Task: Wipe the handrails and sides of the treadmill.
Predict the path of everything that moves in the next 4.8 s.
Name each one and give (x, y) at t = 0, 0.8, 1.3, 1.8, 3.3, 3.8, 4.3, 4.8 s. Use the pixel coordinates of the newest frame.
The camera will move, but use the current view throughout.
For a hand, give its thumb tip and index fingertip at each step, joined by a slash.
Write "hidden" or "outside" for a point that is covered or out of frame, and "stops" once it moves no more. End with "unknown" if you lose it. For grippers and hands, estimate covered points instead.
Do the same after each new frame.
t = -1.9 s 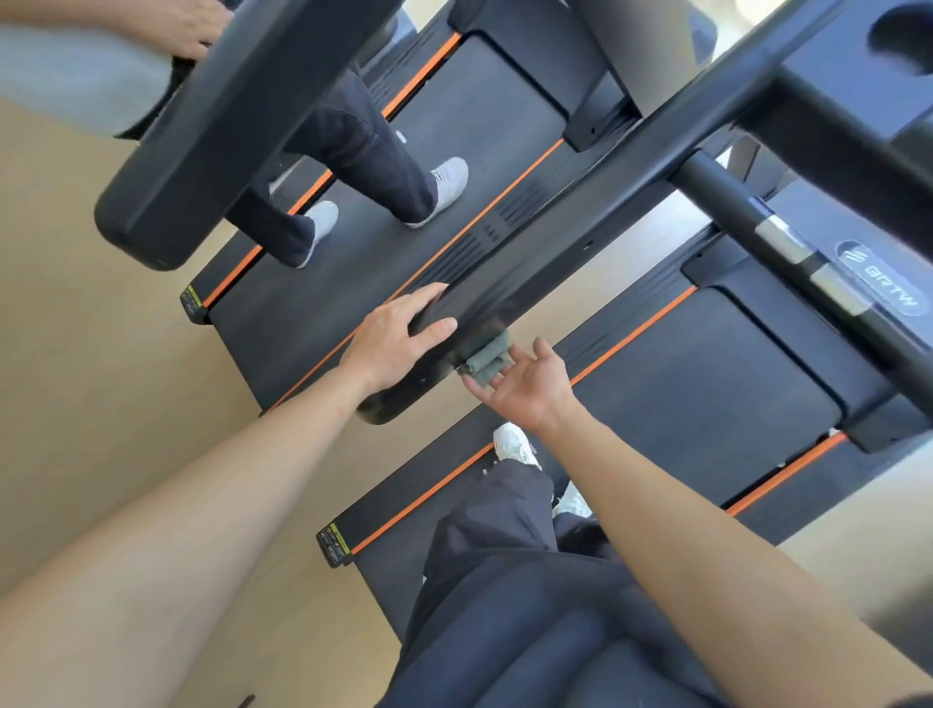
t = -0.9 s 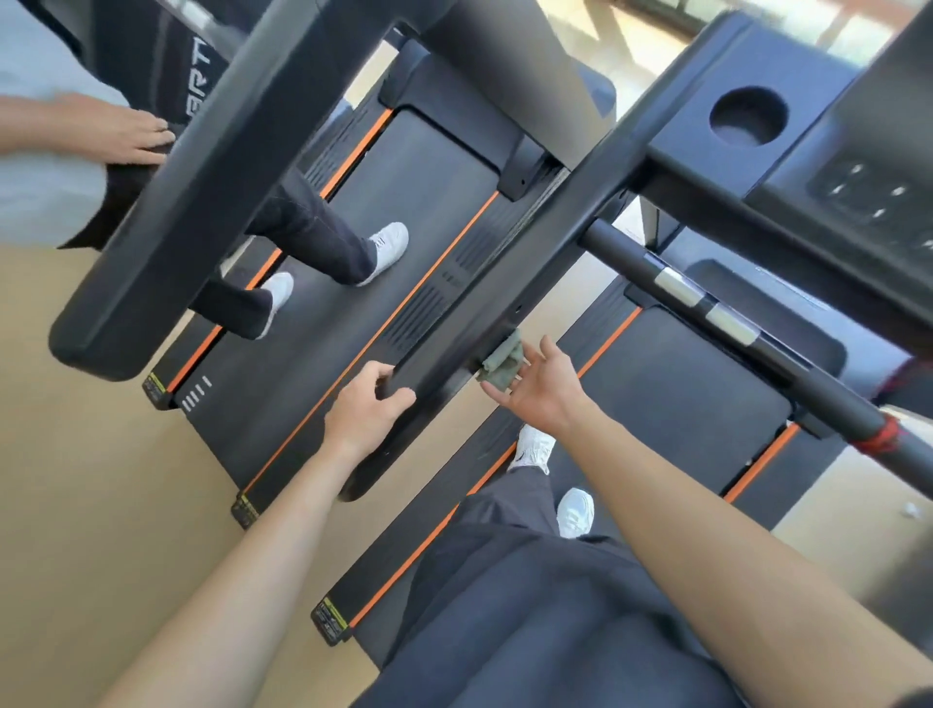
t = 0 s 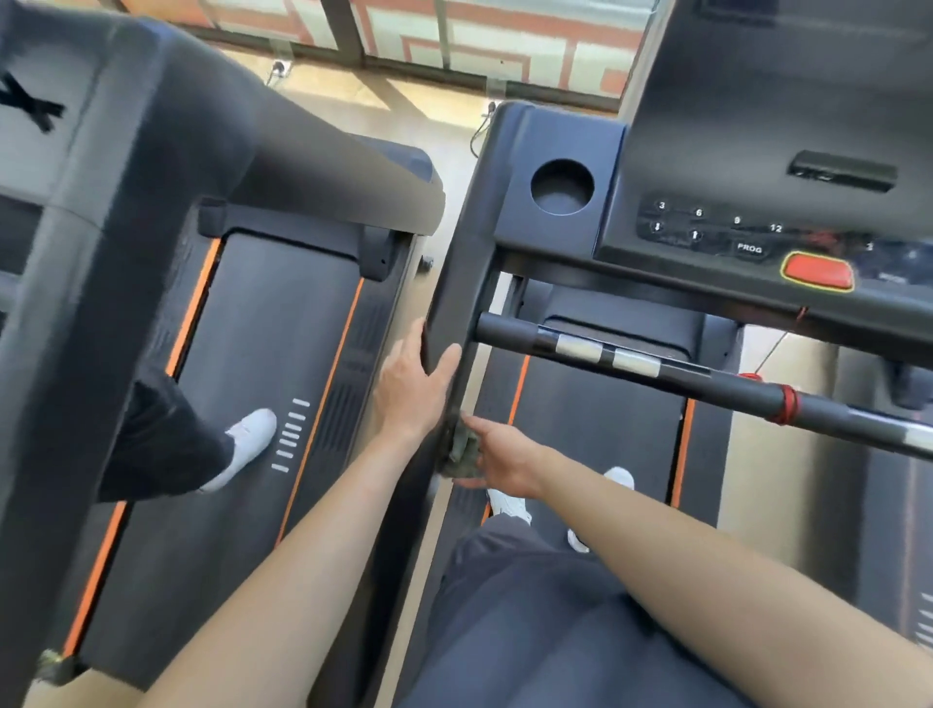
green cleaning cloth: (461, 451) (491, 368) (630, 399) (693, 419) (869, 466) (843, 464) outside outside
left hand: (451, 343)/(418, 316) (453, 345)/(417, 317) (469, 363)/(456, 311) (596, 359)/(585, 336) (839, 425)/(819, 397) (834, 426)/(804, 412) (843, 427)/(823, 405) outside
right hand: (458, 415)/(446, 434) (502, 365)/(496, 353) (633, 397)/(645, 379) (706, 415)/(709, 396) (898, 461)/(893, 444) (874, 459)/(858, 440) outside outside

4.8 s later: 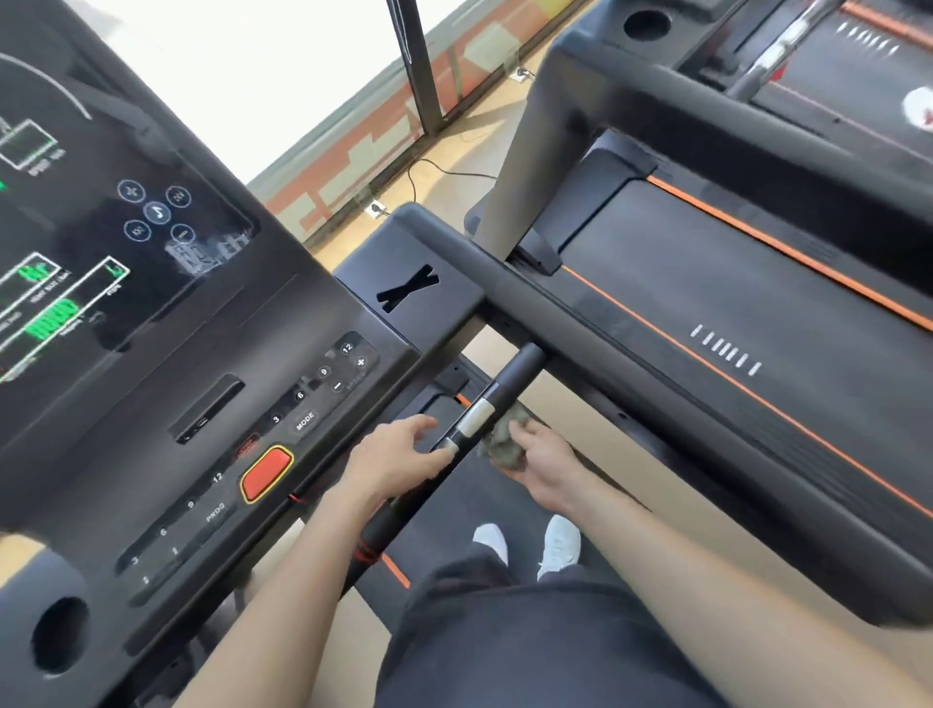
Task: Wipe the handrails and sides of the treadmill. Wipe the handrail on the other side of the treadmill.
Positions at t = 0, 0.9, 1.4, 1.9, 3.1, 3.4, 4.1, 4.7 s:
green cleaning cloth: (506, 439) (565, 343) (560, 461) (567, 404) (695, 514) (827, 621) outside outside
left hand: (450, 452)/(435, 422) (484, 409)/(486, 387) (486, 409)/(487, 386) (488, 413)/(487, 388) (630, 411)/(650, 364) (650, 401)/(654, 377) outside outside
right hand: (507, 426)/(495, 426) (578, 384)/(565, 369) (574, 457)/(567, 448) (580, 410)/(570, 398) (709, 524)/(710, 508) (843, 634)/(863, 619) outside outside

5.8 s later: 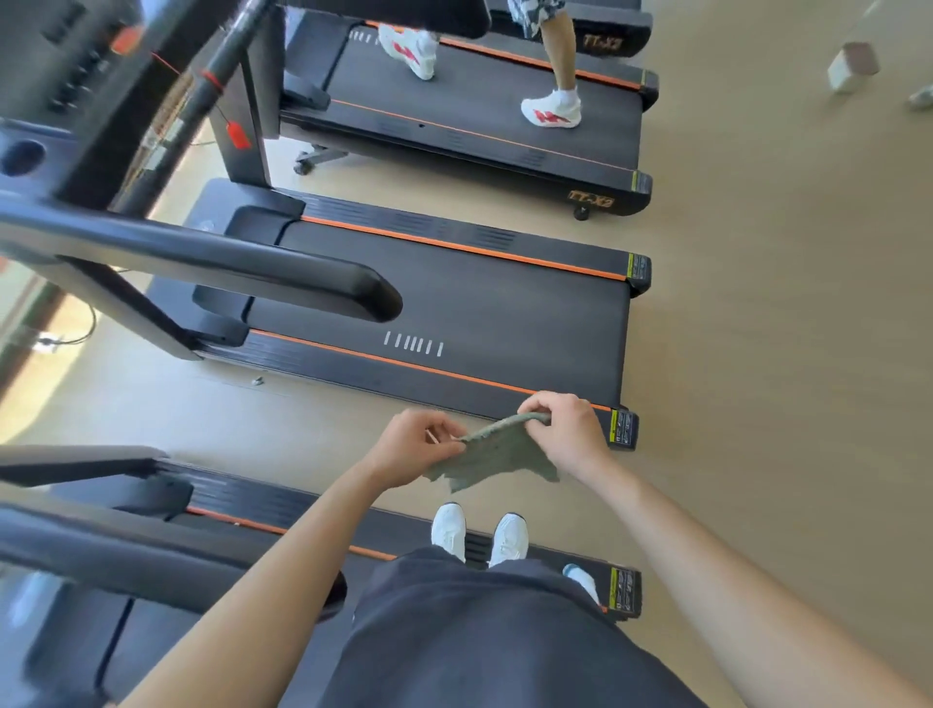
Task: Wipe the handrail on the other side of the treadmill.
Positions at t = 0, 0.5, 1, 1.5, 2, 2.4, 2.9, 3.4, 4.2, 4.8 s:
green cleaning cloth: (494, 451) (416, 369) (360, 289) (364, 279) (369, 272) (359, 273) (313, 267) (258, 257) (232, 239) (205, 235)
left hand: (459, 447)/(462, 446) (377, 363)/(380, 368) (315, 286)/(313, 270) (346, 274)/(328, 277) (353, 280)/(323, 285) (338, 270)/(303, 274) (275, 252)/(259, 264) (215, 240)/(217, 254) (248, 227)/(220, 251) (231, 227)/(205, 252)
right hand: (534, 427)/(519, 425) (469, 339)/(463, 342) (385, 261)/(385, 238) (380, 267)/(373, 261) (380, 250)/(355, 253) (366, 266)/(327, 256) (305, 252)/(266, 242) (251, 240)/(214, 230) (242, 230)/(212, 240) (223, 227)/(188, 241)

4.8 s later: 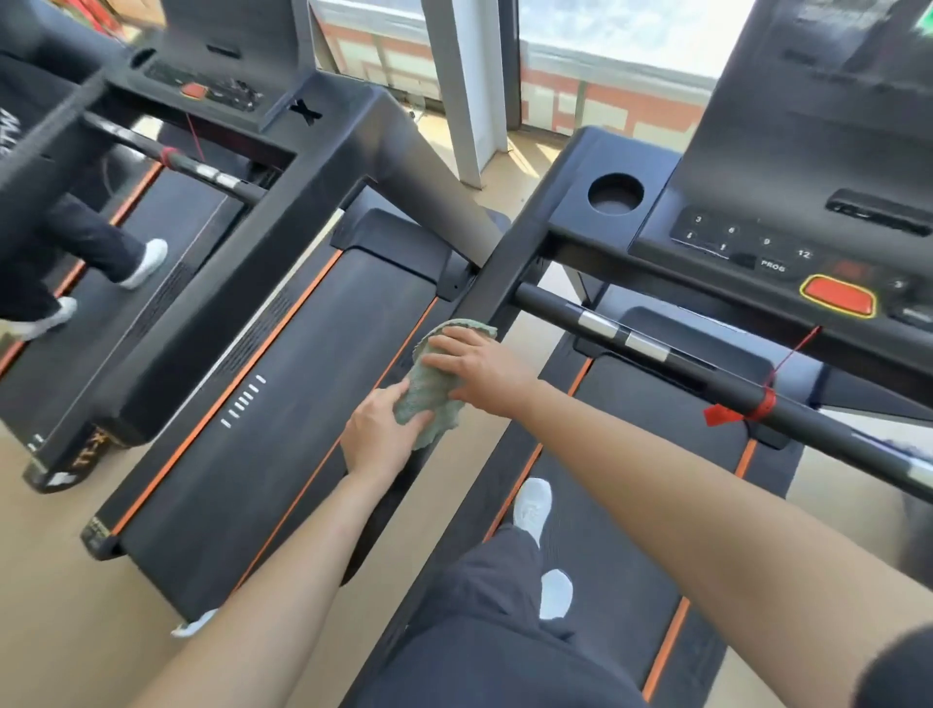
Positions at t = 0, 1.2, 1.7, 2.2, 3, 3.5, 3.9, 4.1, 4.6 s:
green cleaning cloth: (434, 380) (528, 232) (580, 178) (608, 158) (577, 216) (567, 207) (569, 185) (561, 182) (587, 144)
left hand: (430, 411)/(406, 379) (525, 252)/(504, 229) (565, 193)/(553, 167) (598, 162)/(598, 132) (540, 246)/(550, 214) (533, 239)/(536, 207) (543, 211)/(535, 182) (521, 235)/(507, 213) (519, 244)/(507, 224)
right hand: (456, 397)/(431, 362) (534, 233)/(522, 206) (579, 184)/(582, 145) (619, 174)/(631, 134) (590, 273)/(603, 233) (552, 245)/(559, 216) (563, 209)/(566, 176) (583, 190)/(580, 158) (569, 169)/(565, 151)

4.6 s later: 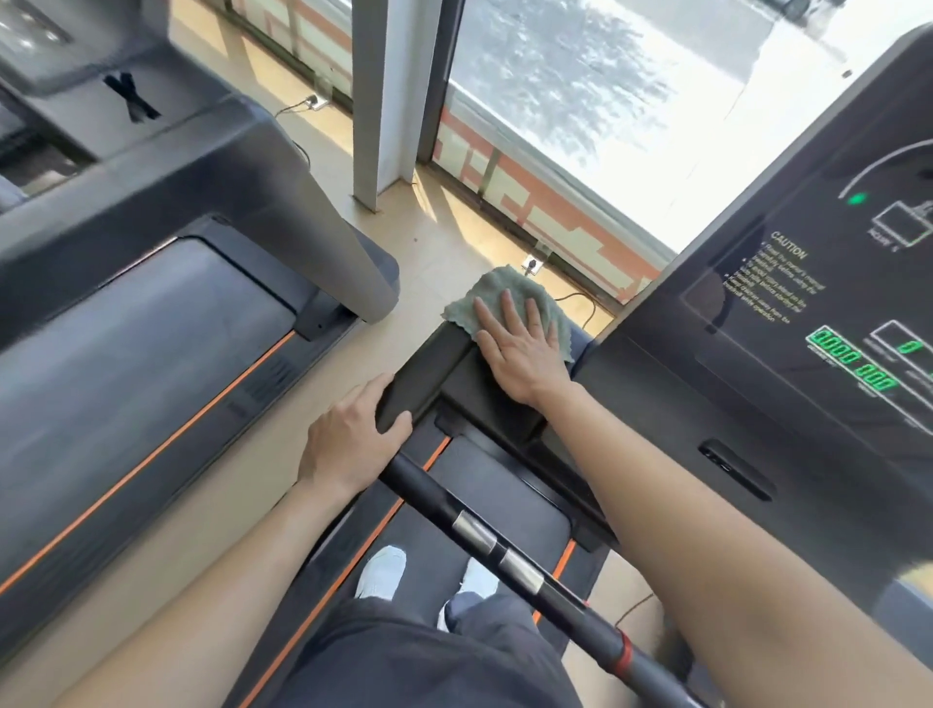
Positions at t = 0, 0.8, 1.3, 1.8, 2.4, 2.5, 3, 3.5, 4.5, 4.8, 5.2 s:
green cleaning cloth: (504, 307) (542, 265) (484, 321) (530, 297) (475, 379) (480, 361) (505, 375) (514, 361) (481, 320) (477, 323) (535, 355)
right hand: (480, 331)/(479, 300) (544, 281)/(548, 278) (464, 369)/(468, 326) (501, 319)/(517, 289) (451, 444)/(456, 391) (458, 419)/(467, 368) (495, 417)/(498, 383) (494, 388)/(505, 357) (466, 348)/(474, 315) (466, 342)/(474, 300) (530, 388)/(533, 355)

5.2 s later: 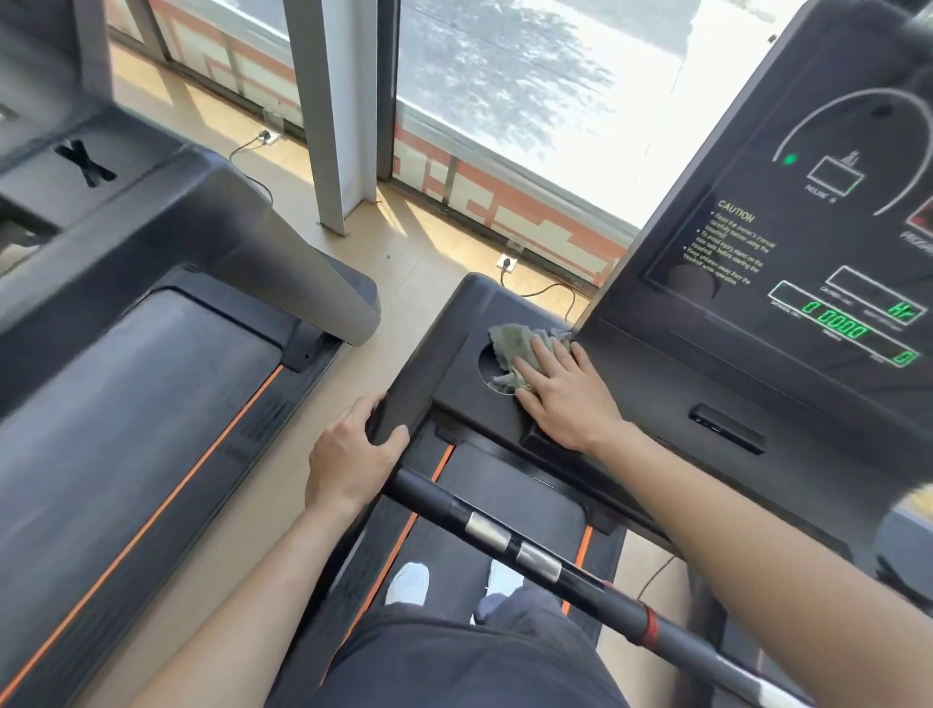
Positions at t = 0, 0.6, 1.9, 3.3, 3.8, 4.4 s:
green cleaning cloth: (519, 352) (445, 393) (397, 413) outside outside outside
left hand: (399, 426)/(384, 395) (399, 429)/(385, 396) (412, 447)/(374, 404) outside outside outside
right hand: (519, 384)/(517, 352) (454, 430)/(441, 394) (416, 446)/(385, 406) outside outside outside

